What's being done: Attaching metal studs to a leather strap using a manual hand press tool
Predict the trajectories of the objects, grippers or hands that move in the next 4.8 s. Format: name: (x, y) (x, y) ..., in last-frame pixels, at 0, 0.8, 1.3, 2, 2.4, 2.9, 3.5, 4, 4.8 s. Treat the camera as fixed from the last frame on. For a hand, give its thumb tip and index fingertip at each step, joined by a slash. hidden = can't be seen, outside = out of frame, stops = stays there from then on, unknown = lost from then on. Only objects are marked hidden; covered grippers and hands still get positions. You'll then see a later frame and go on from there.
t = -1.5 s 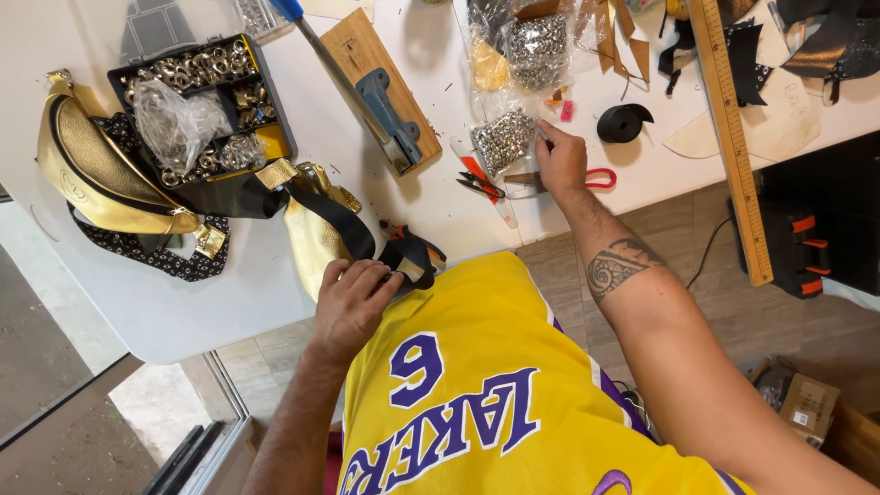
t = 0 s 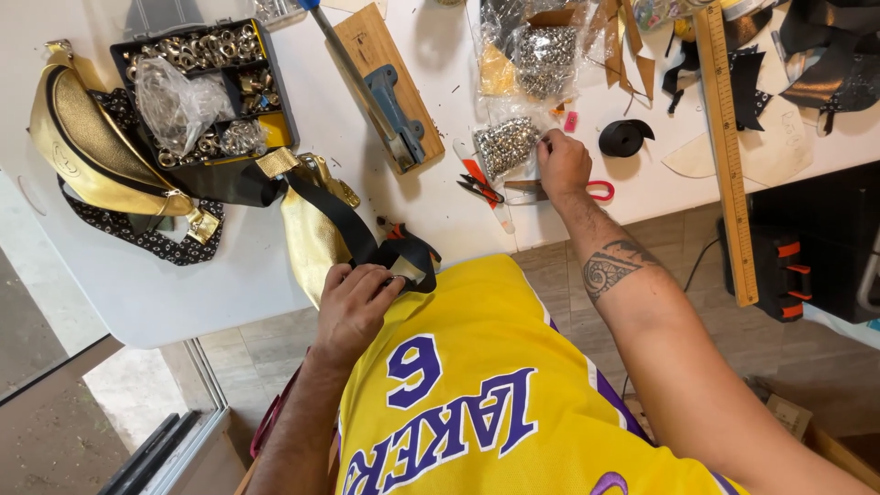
black strap of gold waist bag: (385, 253) (387, 255) (377, 259) (360, 273) (352, 278) (346, 270) (358, 272) (362, 257) (368, 254)
small silver metal stud: hidden hidden hidden (382, 292) (374, 297) (366, 290) (371, 289) (375, 276) (378, 253)
left hand: (393, 284)/(405, 279) (395, 280)/(406, 277) (390, 293)/(405, 288) (373, 319)/(390, 310) (362, 322)/(377, 315) (357, 316)/(370, 309) (369, 303)/(375, 300) (367, 276)/(360, 245) (374, 262)/(360, 237)
right hand: (541, 145)/(545, 142) (548, 159)/(551, 154) (556, 158)/(559, 157) (383, 287)/(384, 290) (374, 297)/(377, 297) (368, 290)/(369, 291) (375, 290)/(371, 289) (394, 239)/(394, 214) (388, 260)/(390, 264)

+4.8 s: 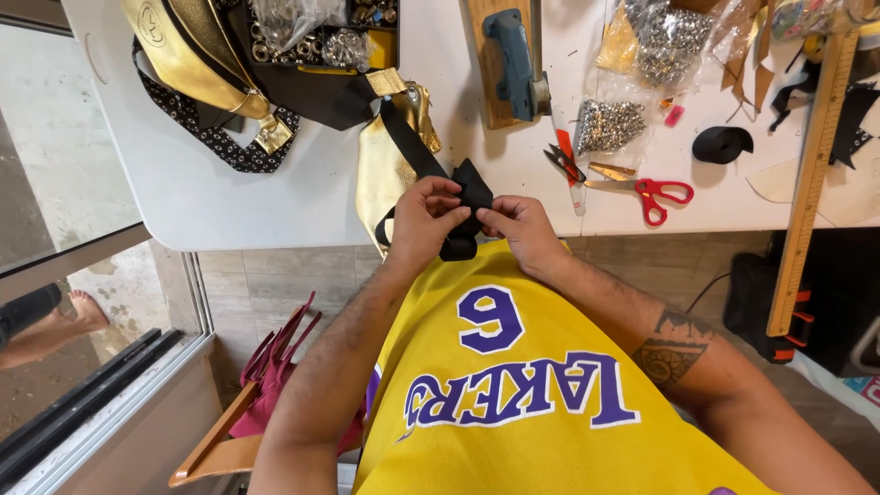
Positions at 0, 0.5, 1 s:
black strap of gold waist bag: (462, 203) (444, 180) (458, 165)
left hand: (469, 213)/(459, 184) (456, 189)/(443, 154) (470, 179)/(464, 150)
right hand: (478, 213)/(479, 219) (524, 118)/(537, 105) (518, 101)/(531, 87)

